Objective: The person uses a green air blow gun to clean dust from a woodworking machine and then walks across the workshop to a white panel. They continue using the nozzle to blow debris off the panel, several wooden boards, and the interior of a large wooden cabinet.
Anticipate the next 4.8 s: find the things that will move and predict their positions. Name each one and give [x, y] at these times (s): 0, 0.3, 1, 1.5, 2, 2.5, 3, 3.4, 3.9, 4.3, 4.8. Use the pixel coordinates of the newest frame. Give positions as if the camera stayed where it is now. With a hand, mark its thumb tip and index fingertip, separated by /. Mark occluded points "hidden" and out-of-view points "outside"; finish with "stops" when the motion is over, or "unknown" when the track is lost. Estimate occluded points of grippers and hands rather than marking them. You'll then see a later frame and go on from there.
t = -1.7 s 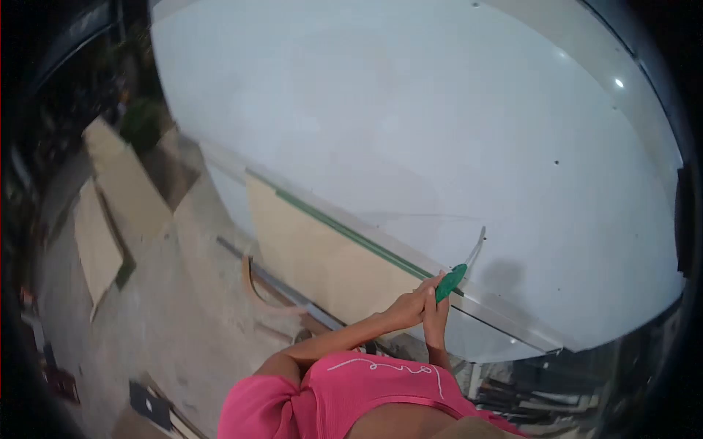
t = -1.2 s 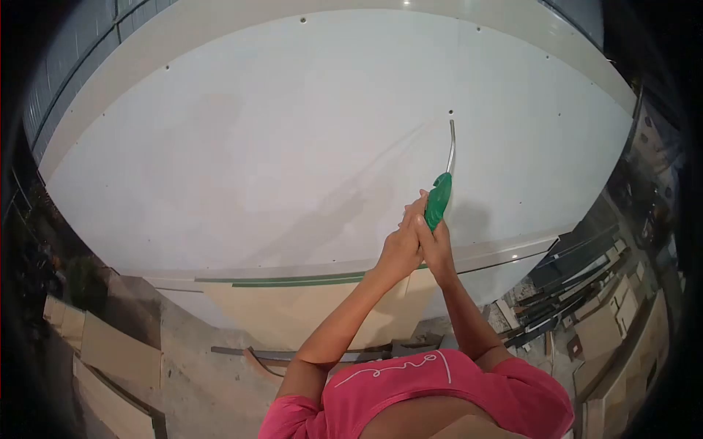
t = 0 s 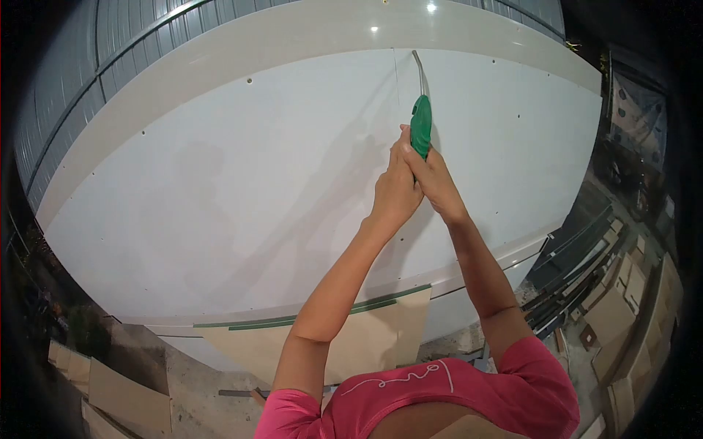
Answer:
green air blow gun: [421, 124] [420, 127] [313, 144] [272, 162] [174, 200] [162, 201] [235, 290] [274, 337] [286, 337] [332, 338] [406, 375]
left hand: [419, 170]/[405, 129] [418, 171]/[402, 131] [341, 186]/[301, 154] [298, 200]/[263, 171] [205, 231]/[174, 209] [188, 229]/[160, 208] [264, 307]/[230, 291] [300, 351]/[289, 341] [309, 357]/[303, 346] [344, 365]/[343, 356] [413, 391]/[413, 371]
right hand: [408, 144]/[405, 131] [407, 147]/[400, 139] [304, 178]/[305, 158] [259, 194]/[269, 178] [168, 232]/[182, 221] [157, 228]/[173, 220] [233, 313]/[239, 295] [272, 350]/[279, 343] [284, 350]/[291, 347] [323, 350]/[330, 343] [394, 385]/[398, 380]

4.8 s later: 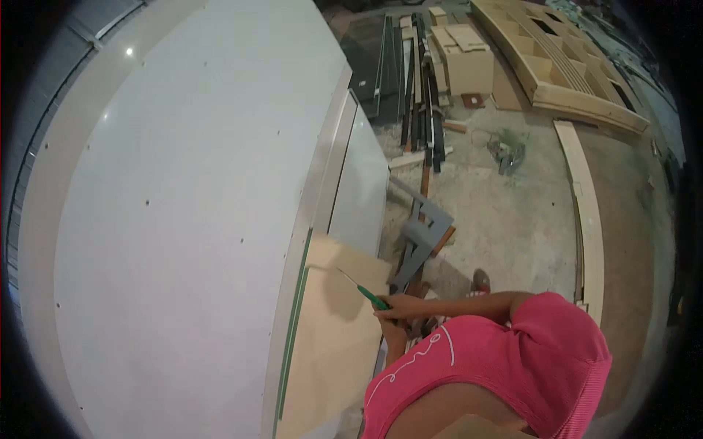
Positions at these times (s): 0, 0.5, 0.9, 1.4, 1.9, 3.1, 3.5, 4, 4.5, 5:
green air blow gun: [373, 299] [468, 197] [471, 154] [426, 100] [394, 71] outside outside outside outside outside
left hand: [393, 299]/[374, 289] [481, 191]/[460, 180] [488, 157]/[471, 141] [443, 108]/[422, 101] [421, 90]/[399, 75] [365, 22]/[342, 11] [372, 12]/outside outside outside outside
right hand: [377, 315]/[377, 306] [473, 215]/[467, 211] [471, 165]/[467, 170] [424, 111]/[422, 112] [401, 82]/[395, 80] outside outside outside outside outside

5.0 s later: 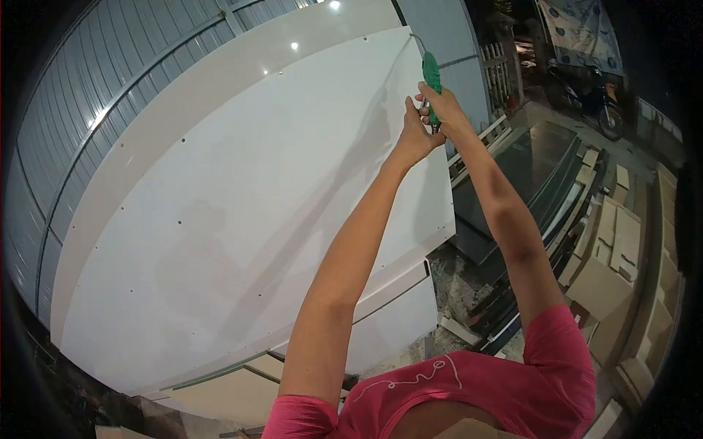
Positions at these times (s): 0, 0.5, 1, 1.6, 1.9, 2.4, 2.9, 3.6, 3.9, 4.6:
green air blow gun: [432, 75] [459, 155] [452, 180] [458, 206] [459, 236] [456, 237] [450, 257] [439, 261] [408, 295] [396, 301]
left hand: [450, 137]/[407, 100] [463, 218]/[434, 172] [457, 235]/[431, 198] [461, 260]/[442, 225] [463, 284]/[445, 250] [458, 278]/[443, 250] [456, 300]/[435, 269] [447, 304]/[423, 275] [431, 333]/[401, 311] [421, 336]/[390, 317]
right hand: [421, 84]/[420, 92] [451, 163]/[444, 164] [443, 190]/[441, 188] [450, 218]/[447, 216] [453, 243]/[451, 241] [447, 241]/[444, 246] [443, 262]/[440, 265] [431, 269]/[428, 269] [405, 307]/[404, 303] [392, 314]/[392, 310]

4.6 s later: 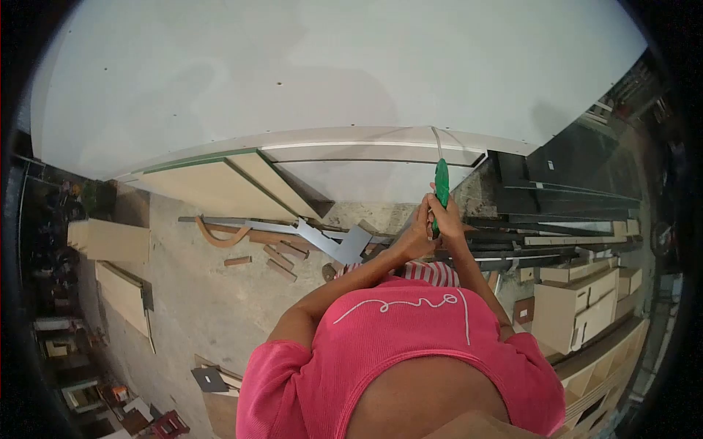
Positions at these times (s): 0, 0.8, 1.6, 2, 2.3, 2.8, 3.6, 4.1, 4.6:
green air blow gun: [442, 182] [363, 177] [300, 147] [293, 150] [260, 122] [214, 40] [116, 12] [112, 0] hidden
left hand: [439, 240]/[424, 194] [376, 233]/[358, 190] [324, 211]/[299, 164] [318, 212]/[292, 165] [288, 190]/[255, 135] [251, 123]/[212, 59] [162, 65]/[134, 27] [151, 63]/[128, 17] unknown
right hand: [430, 195]/[429, 188] [353, 192]/[358, 182] [286, 170]/[298, 155] [278, 171]/[288, 157] [242, 145]/[260, 123] [191, 70]/[212, 49] [103, 48]/[124, 22] [101, 38]/[123, 9] unknown

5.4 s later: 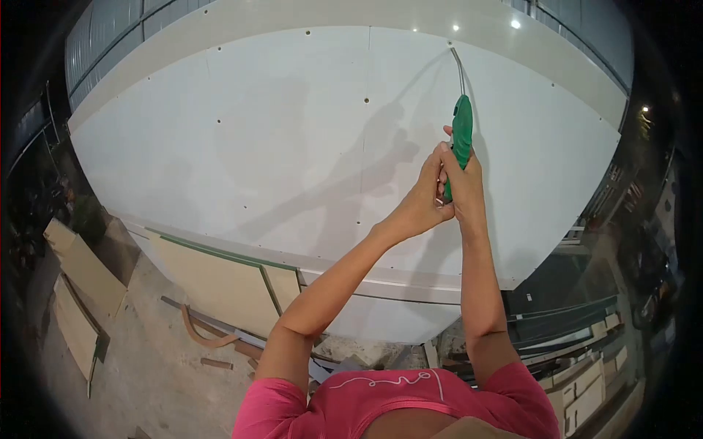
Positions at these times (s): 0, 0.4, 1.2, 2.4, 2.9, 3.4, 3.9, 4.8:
green air blow gun: [462, 130] [449, 134] [228, 107] [242, 215] [259, 250] [278, 272] [314, 296] [362, 304]
left hand: [455, 209]/[440, 144] [441, 213]/[423, 149] [253, 170]/[231, 126] [270, 261]/[245, 224] [281, 291]/[266, 260] [291, 319]/[281, 286] [313, 340]/[313, 310] [346, 345]/[353, 313]
right hand: [443, 145]/[445, 133] [428, 149]/[430, 136] [209, 127]/[227, 114] [233, 235]/[241, 216] [251, 264]/[262, 252] [265, 286]/[278, 276] [305, 306]/[317, 303] [350, 309]/[359, 306]

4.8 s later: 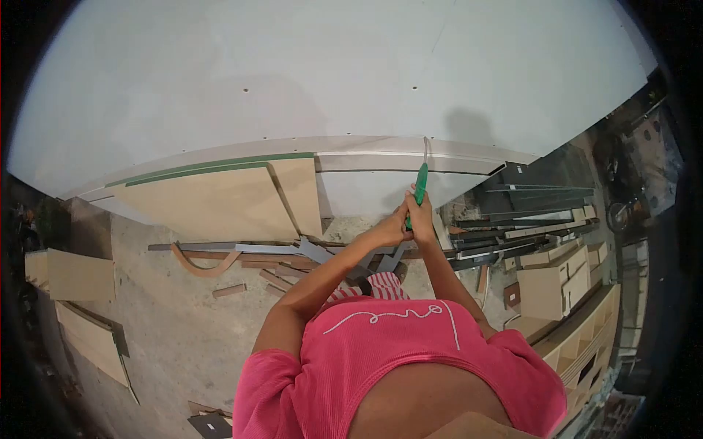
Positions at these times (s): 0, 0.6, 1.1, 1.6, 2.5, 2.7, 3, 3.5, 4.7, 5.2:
green air blow gun: [421, 184] [433, 184] [417, 162] [409, 158] [349, 299] [298, 328] [215, 320] [109, 273] hidden hidden
left hand: [415, 237]/[410, 197] [426, 234]/[424, 196] [418, 220]/[409, 172] [408, 219]/[399, 175] [344, 350]/[343, 307] [295, 373]/[292, 335] [229, 355]/[220, 321] [132, 300]/[122, 274] [58, 132]/[47, 99] [64, 124]/[55, 92]
right hand: [408, 192]/[411, 186] [420, 193]/[425, 185] [402, 176]/[409, 160] [392, 171]/[398, 156] [333, 307]/[352, 293] [286, 334]/[301, 323] [198, 326]/[215, 312] [100, 280]/[110, 264] [38, 110]/[46, 96] [43, 106]/[54, 86]

